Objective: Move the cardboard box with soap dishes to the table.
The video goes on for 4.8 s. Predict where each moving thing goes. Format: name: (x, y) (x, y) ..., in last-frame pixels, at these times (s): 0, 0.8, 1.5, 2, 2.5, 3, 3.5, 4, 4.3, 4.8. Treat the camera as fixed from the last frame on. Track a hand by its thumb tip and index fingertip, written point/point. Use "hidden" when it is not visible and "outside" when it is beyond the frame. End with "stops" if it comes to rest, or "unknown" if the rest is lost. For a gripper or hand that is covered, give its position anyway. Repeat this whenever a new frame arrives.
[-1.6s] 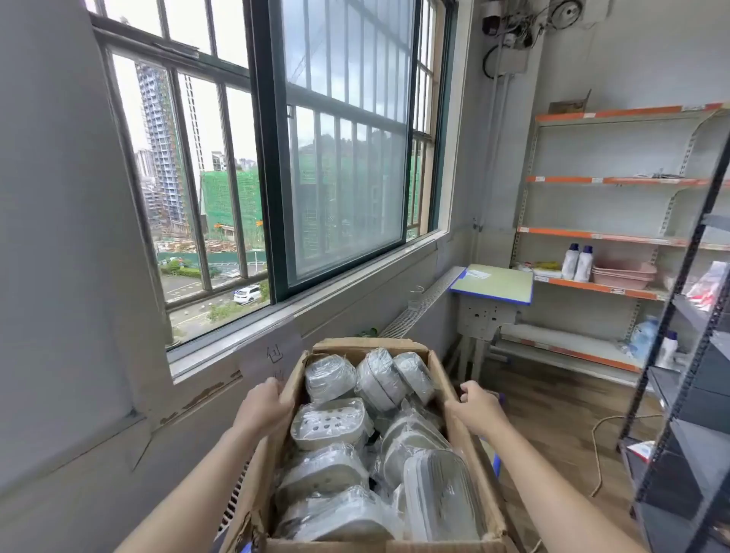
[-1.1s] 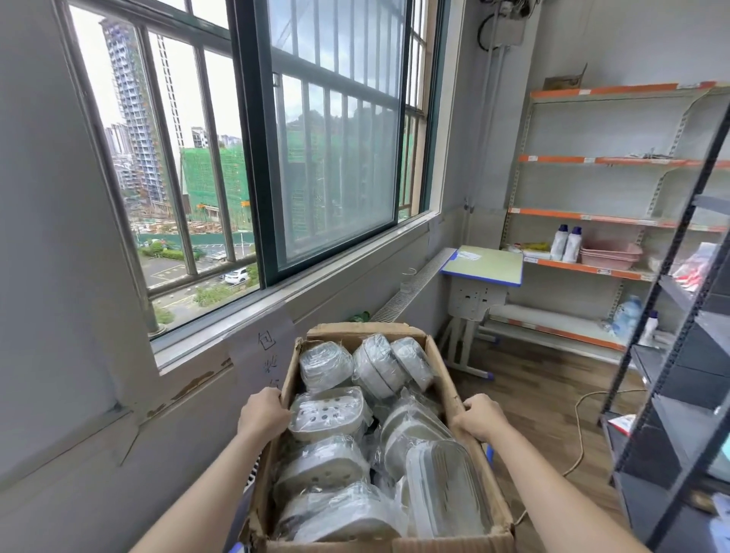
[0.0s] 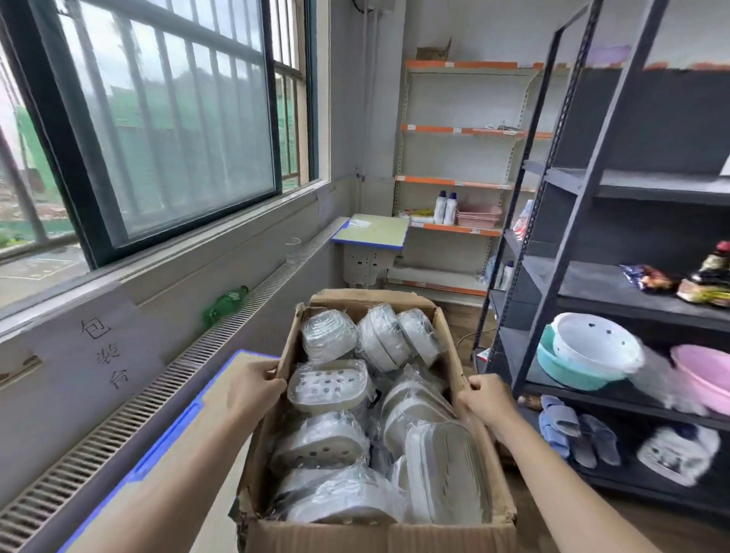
open cardboard box: (372, 420) (431, 319) (446, 270) (444, 255) (451, 237) (446, 223) (447, 209) (441, 193) (429, 185) (408, 187)
left hand: (280, 388)/(291, 381) (375, 287)/(382, 280) (405, 250)/(412, 243) (408, 232)/(412, 226) (420, 220)/(425, 212) (418, 208)/(421, 204) (423, 193)/(422, 194) (421, 180)/(424, 178) (413, 172)/(416, 168) (392, 181)/(388, 179)
right hand: (464, 400)/(473, 401) (496, 311)/(500, 309) (490, 256)/(497, 252) (483, 243)/(486, 242) (486, 227)/(490, 225) (477, 212)/(477, 213) (474, 198)/(474, 199) (465, 186)/(466, 184) (449, 180)/(450, 180) (417, 179)/(420, 178)

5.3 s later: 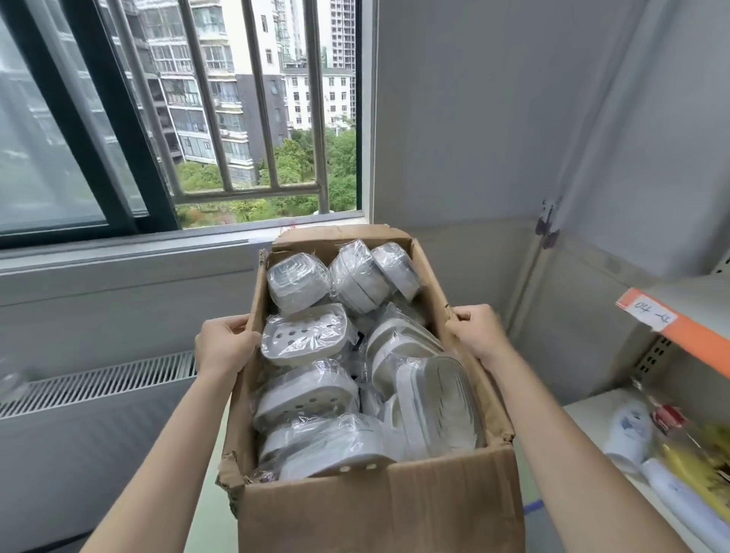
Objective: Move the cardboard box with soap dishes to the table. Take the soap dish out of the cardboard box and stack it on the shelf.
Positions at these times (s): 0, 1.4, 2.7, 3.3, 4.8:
wrapped gray-lidded soap dish: (299, 282) (299, 282) (294, 285) (294, 269) outside
wrapped gray-lidded soap dish: (396, 270) (396, 270) (361, 258) (360, 250) outside
left hand: (258, 339)/(260, 316) (259, 327)/(251, 315) (309, 299)/(274, 292) (314, 292)/(274, 257) outside
right hand: (451, 330)/(459, 330) (409, 301)/(415, 290) (361, 274)/(376, 268) (361, 274)/(389, 249) outside

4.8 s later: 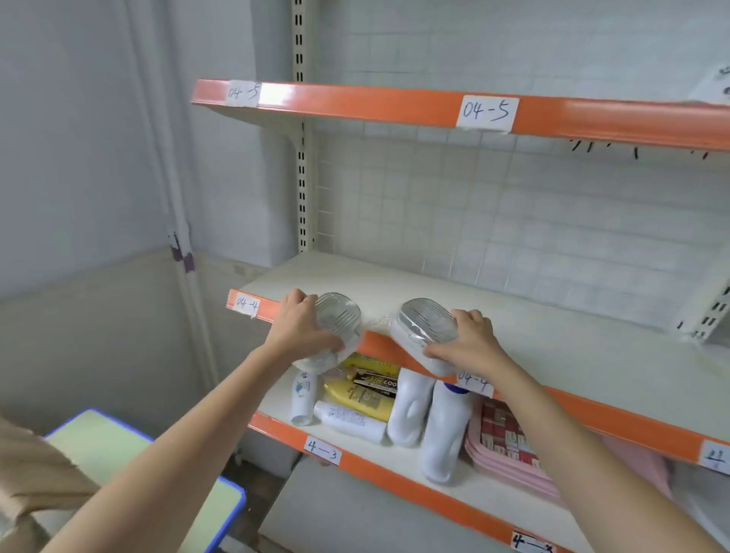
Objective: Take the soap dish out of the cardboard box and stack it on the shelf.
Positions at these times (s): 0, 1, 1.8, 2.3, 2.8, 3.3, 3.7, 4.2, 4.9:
wrapped gray-lidded soap dish: (331, 328) (367, 284) (365, 271) (358, 263) (358, 261) (356, 270) (347, 265) (352, 267) (343, 271)
wrapped gray-lidded soap dish: (425, 333) (433, 299) (438, 292) (405, 273) (404, 273) (405, 273) (396, 274) (401, 275) (351, 246)
left hand: (344, 346)/(322, 311) (386, 282)/(356, 268) (366, 271)/(361, 257) (360, 261)/(352, 249) (361, 261)/(354, 250) (368, 274)/(349, 261) (346, 268)/(346, 257) (356, 272)/(344, 251) (347, 231)/(344, 247)
right hand: (423, 346)/(448, 312) (428, 307)/(450, 282) (436, 300)/(450, 277) (408, 281)/(412, 263) (407, 281)/(411, 263) (404, 276)/(416, 263) (388, 282)/(408, 268) (390, 285)/(410, 267) (360, 232)/(359, 250)

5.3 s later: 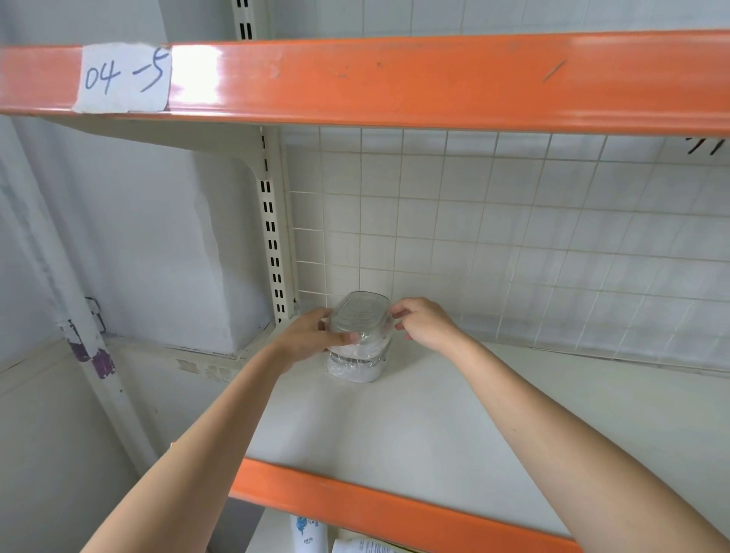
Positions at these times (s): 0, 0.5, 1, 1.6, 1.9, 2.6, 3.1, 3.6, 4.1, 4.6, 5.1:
left hand: (361, 343)/(348, 321) (364, 344)/(343, 321) (331, 331)/(320, 316) (261, 446)/(264, 444) outside unknown
right hand: (411, 321)/(386, 317) (410, 323)/(390, 325) (405, 340)/(407, 320) (433, 385)/(420, 403) (263, 548)/outside unknown

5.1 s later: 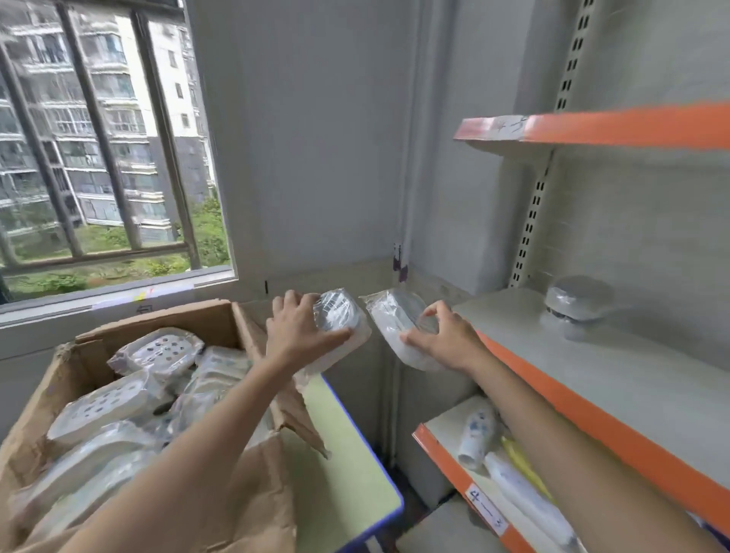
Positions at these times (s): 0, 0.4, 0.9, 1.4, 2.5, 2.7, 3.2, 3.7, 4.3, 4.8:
wrapped blue-lidded soap dish: (336, 325) (541, 361) (657, 374) (643, 364) (625, 374) (625, 374) (620, 361) (621, 360) (649, 353) (659, 348)
wrapped gray-lidded soap dish: (405, 327) (627, 381) outside outside (655, 335) (656, 334) (585, 271) (591, 277) stops
left hand: (352, 325)/(319, 292) (569, 367)/(530, 330) (699, 387)/(642, 350) (644, 377)/(642, 342) (680, 352)/(637, 313) (669, 351)/(635, 305) (595, 282)/(566, 251) (601, 290)/(565, 258) (637, 359)/(645, 337) (659, 361)/(656, 336)
right hand: (402, 331)/(424, 313) (621, 386)/(655, 375) outside outside (693, 351)/(679, 331) (723, 361)/(698, 343) (621, 352)/(633, 343) (623, 352)/(634, 341) (670, 346)/(678, 340) (692, 361)/(699, 354)

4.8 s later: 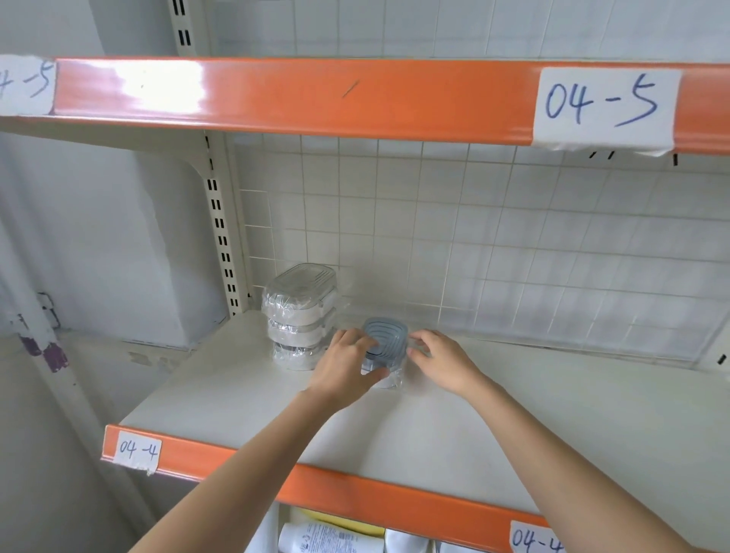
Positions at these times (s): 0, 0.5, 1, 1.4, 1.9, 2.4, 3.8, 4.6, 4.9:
wrapped gray-lidded soap dish: hidden hidden hidden hidden hidden hidden outside (394, 420) (403, 429)
wrapped gray-lidded soap dish: hidden hidden hidden hidden hidden hidden (298, 541) (510, 435) (509, 435)
left hand: (387, 363)/(377, 334) (281, 407)/(268, 407) unknown
right hand: (408, 349)/(409, 335) (395, 373)/(389, 375) outside unknown

